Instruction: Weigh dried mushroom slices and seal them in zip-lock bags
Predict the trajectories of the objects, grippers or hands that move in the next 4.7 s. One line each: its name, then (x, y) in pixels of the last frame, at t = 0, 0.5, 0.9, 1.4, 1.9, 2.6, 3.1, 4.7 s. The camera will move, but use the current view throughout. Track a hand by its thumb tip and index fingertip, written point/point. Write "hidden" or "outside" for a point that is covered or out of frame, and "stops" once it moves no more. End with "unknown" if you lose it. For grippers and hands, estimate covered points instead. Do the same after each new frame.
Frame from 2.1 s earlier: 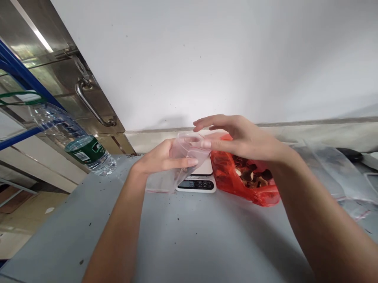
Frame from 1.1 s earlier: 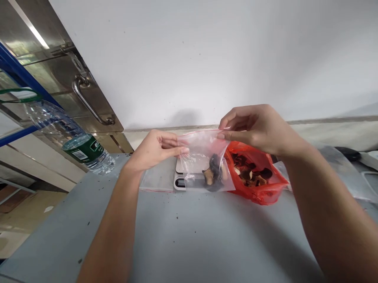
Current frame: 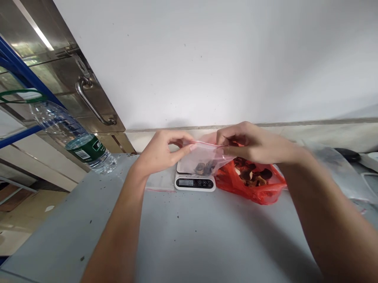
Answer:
clear zip-lock bag: (204, 159) (210, 157) (211, 162) (206, 163) (199, 164) (271, 129) (318, 156) (318, 156)
red plastic bag of mushrooms: (250, 176) (250, 176) (250, 176) (250, 176) (250, 176) (250, 176) (250, 176) (249, 166)
left hand: (198, 146)/(196, 151) (200, 142)/(199, 149) (203, 144)/(199, 155) (197, 142)/(195, 152) (198, 145)/(196, 153) (226, 115)/(233, 122) (273, 170)/(271, 171) (221, 183)/(232, 175)
right hand: (215, 153)/(233, 155) (212, 149)/(228, 155) (210, 148)/(222, 154) (214, 148)/(218, 155) (210, 151)/(219, 156) (287, 123)/(269, 120) (302, 178)/(289, 152) (268, 177)/(270, 170)

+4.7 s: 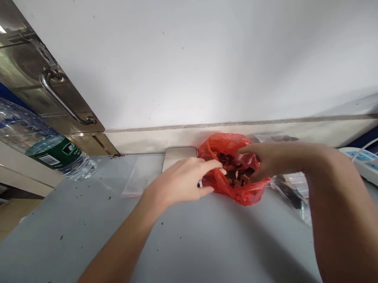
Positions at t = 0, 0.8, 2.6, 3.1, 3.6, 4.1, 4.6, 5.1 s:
handful of dried mushroom slices: hidden hidden (231, 156) (236, 149) (189, 154) (174, 166) stops
left hand: (206, 186)/(218, 176) (219, 190)/(217, 191) (198, 168)/(200, 172) (188, 167)/(192, 166) (166, 163)/(166, 158) (168, 170)/(169, 160) (148, 180)/(147, 176) (141, 193)/(142, 189)
right hand: (253, 177)/(254, 171) (266, 150)/(265, 155) (232, 167)/(235, 167) (232, 160)/(246, 158) (193, 161)/(196, 164) (184, 167)/(176, 165) (189, 148)/(185, 149) (189, 148)/(191, 157)

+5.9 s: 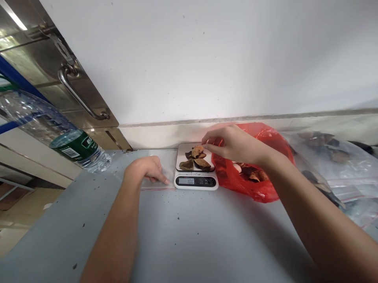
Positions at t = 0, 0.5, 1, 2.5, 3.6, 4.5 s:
clear zip-lock bag: (156, 173) (154, 160) (166, 165) (163, 160) (167, 166) hidden
handful of dried mushroom slices: (196, 159) (196, 159) (196, 159) (196, 159) (199, 153) (190, 145)
left hand: (169, 186)/(155, 180) (160, 163)/(148, 170) (176, 162)/(169, 169) (180, 170)/(178, 145) (185, 177)/(183, 153) unknown
right hand: (205, 147)/(205, 152) (195, 148)/(201, 154) (171, 163)/(186, 163) (184, 149)/(185, 140) (207, 161)/(201, 155) (190, 153)/(183, 144)

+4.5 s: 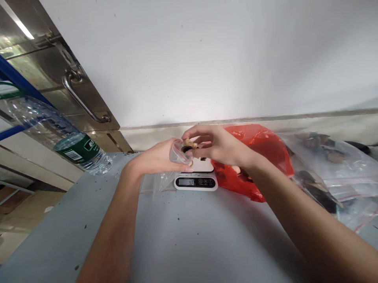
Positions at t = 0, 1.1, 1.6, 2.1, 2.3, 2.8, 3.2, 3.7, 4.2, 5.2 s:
clear zip-lock bag: hidden (160, 165) (163, 169) (161, 167) (156, 164) (158, 167) (161, 171) (164, 171) (176, 162) (201, 162)
handful of dried mushroom slices: (189, 146) (190, 162) (190, 162) (190, 162) (190, 162) (190, 162) (197, 155) (200, 148) (172, 174) (204, 186)
right hand: (189, 154)/(182, 145) (208, 160)/(200, 169) (199, 151)/(196, 157) (189, 145)/(185, 144) (182, 170)/(175, 157) (193, 163)/(199, 172) (201, 158)/(209, 163) (200, 150)/(204, 157) (185, 149)/(173, 144) (214, 147)/(231, 143)

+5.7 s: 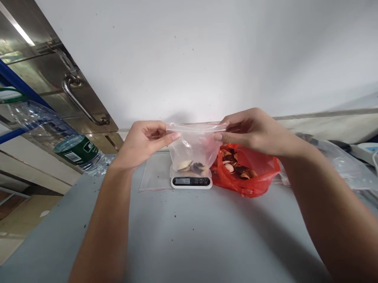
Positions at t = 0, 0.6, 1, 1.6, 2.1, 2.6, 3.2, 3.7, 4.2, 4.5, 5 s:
clear zip-lock bag: (194, 151) (195, 151) (196, 154) (204, 157) (206, 155) (206, 161) (202, 162) (198, 140) (295, 113) (376, 90) (319, 148)
handful of dried mushroom slices: (193, 167) (193, 168) (192, 169) (200, 172) (201, 168) (201, 173) (197, 177) (193, 161) (264, 124) (315, 98) (292, 136)
left hand: (182, 136)/(171, 142) (183, 134)/(180, 143) (184, 137)/(183, 146) (193, 141)/(195, 145) (199, 140)/(202, 144) (201, 144)/(204, 154) (191, 140)/(192, 147) (192, 153)/(191, 146) (216, 140)/(201, 122) (245, 159)/(243, 152) (262, 171)/(255, 175)
right hand: (207, 139)/(218, 147) (211, 138)/(223, 146) (211, 142)/(221, 149) (214, 142)/(227, 149) (209, 145)/(222, 150) (201, 148)/(217, 154) (207, 148)/(218, 154) (213, 136)/(230, 140) unknown

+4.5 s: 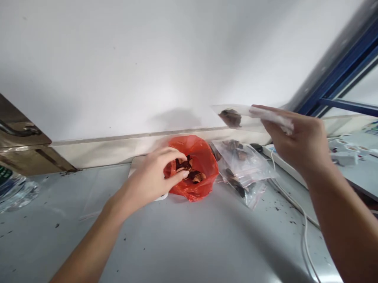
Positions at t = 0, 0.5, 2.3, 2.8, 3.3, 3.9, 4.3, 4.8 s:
clear zip-lock bag: (251, 118) (235, 154) (229, 162) stops
handful of dried mushroom slices: (230, 118) (225, 144) (216, 150) stops
large pale mushroom slice: hidden hidden hidden (152, 167) (147, 175) (123, 207) (122, 216) (111, 224)
left hand: (186, 170)/(186, 163) (202, 178)/(199, 181) (145, 178)/(147, 177) (127, 181)/(131, 172) (130, 181)/(132, 171) (134, 197)/(132, 182) (120, 223)/(123, 203) (130, 215)/(130, 208)
right hand: (256, 125)/(240, 116) (232, 153)/(224, 143) unknown

